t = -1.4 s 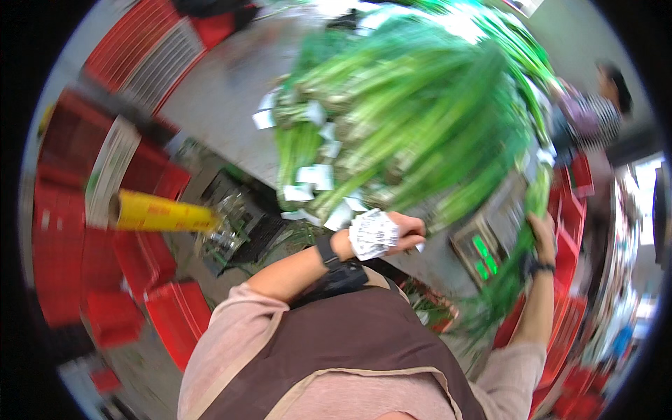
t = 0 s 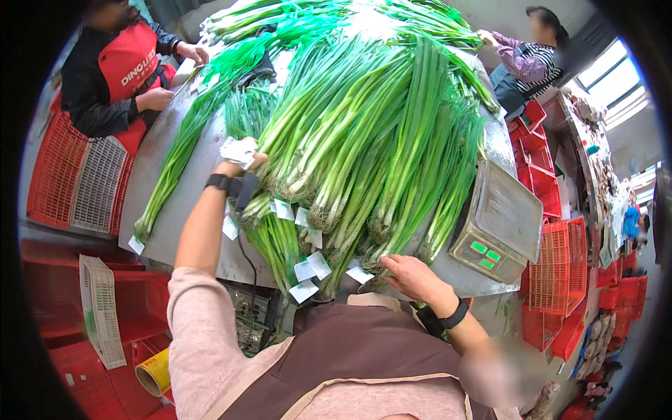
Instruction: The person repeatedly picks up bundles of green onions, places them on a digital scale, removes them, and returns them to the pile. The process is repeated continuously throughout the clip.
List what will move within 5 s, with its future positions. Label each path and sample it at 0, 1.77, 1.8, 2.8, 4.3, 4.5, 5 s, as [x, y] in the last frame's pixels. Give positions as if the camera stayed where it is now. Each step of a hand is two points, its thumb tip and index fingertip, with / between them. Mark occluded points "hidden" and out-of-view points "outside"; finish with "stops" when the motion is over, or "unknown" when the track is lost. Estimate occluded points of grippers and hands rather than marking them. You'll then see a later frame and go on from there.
green onion bundle: [297, 107] [533, 254] [530, 250] [531, 244] [522, 229] [521, 226] [516, 200]
left hand: [267, 160]/[255, 148] [478, 160]/[485, 159] [475, 157]/[482, 155] [468, 237]/[470, 236] [432, 281]/[423, 280] [430, 277]/[432, 273] [431, 273]/[432, 261]
right hand: [389, 279]/[386, 262] [561, 299]/[563, 290] [560, 296]/[562, 288] [544, 299]/[549, 296] [533, 308]/[531, 319] [524, 266]/[529, 263] [516, 211]/[519, 194]

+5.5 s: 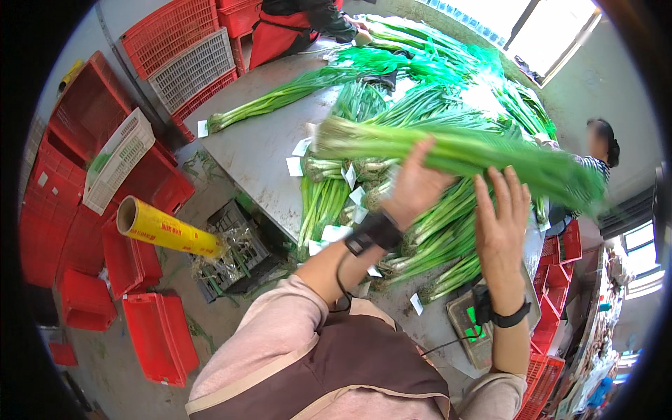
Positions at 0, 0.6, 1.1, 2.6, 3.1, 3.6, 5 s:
green onion bundle: [452, 150] [299, 81] stops
green onion bundle: hidden [382, 121] [405, 113] [506, 327] [503, 326] [503, 326] [527, 301]
left hand: [424, 138]/[445, 136] [343, 128]/[339, 116] [381, 128]/[364, 124] [506, 261]/[517, 255] [482, 253]/[477, 252] [459, 271]/[446, 269] [470, 329]/[475, 316]
right hand: [487, 214]/[481, 183] [393, 272]/[388, 254] [408, 296]/[413, 281] [515, 376]/[518, 368] [476, 375]/[475, 371] [438, 367]/[437, 364] [515, 309]/[527, 288]

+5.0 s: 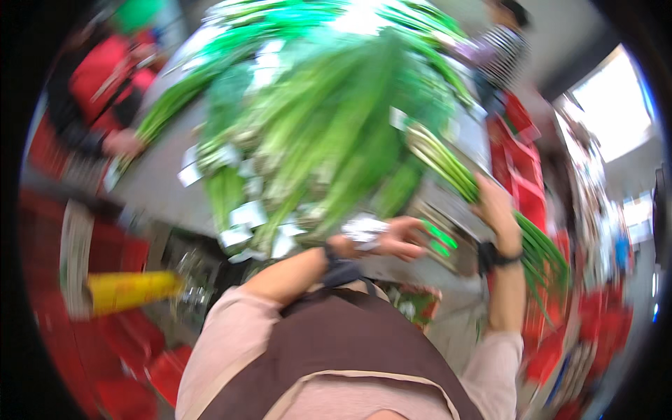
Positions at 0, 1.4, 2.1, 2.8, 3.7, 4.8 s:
green onion bundle: [478, 191] [180, 118] stops
green onion bundle: hidden [311, 77] [322, 126] [467, 199] [511, 270] [484, 240]
left hand: [419, 248]/[424, 230] [270, 118]/[257, 105] [269, 255]/[248, 207] [452, 241]/[473, 179] [429, 206]/[452, 195] [379, 156]/[362, 172]
right hand: [473, 205]/[474, 177] [330, 240]/[326, 218] [329, 108]/[322, 96] [474, 224]/[492, 193] [556, 323]/[557, 308] [496, 351]/[495, 348]

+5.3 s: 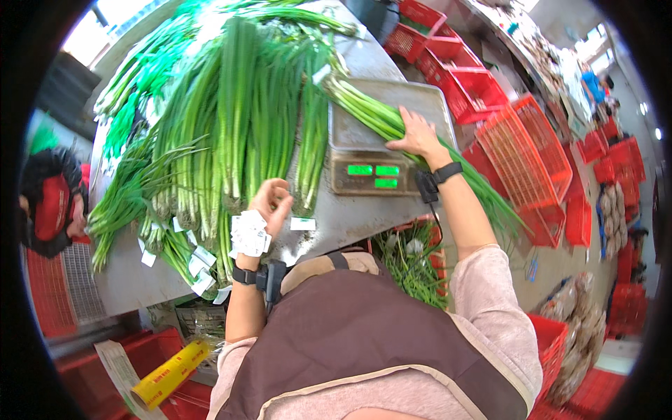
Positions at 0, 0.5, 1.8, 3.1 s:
green onion bundle: [412, 136] [247, 109] [94, 197] hidden
green onion bundle: hidden hidden [179, 152] [439, 151]
left hand: [288, 200]/[284, 188] [243, 161]/[254, 131] [204, 202]/[179, 192] [312, 175]/[323, 154]
right hand: [393, 144]/[405, 107] [294, 101]/[247, 77] [268, 231]/[259, 218] [485, 142]/[476, 132]

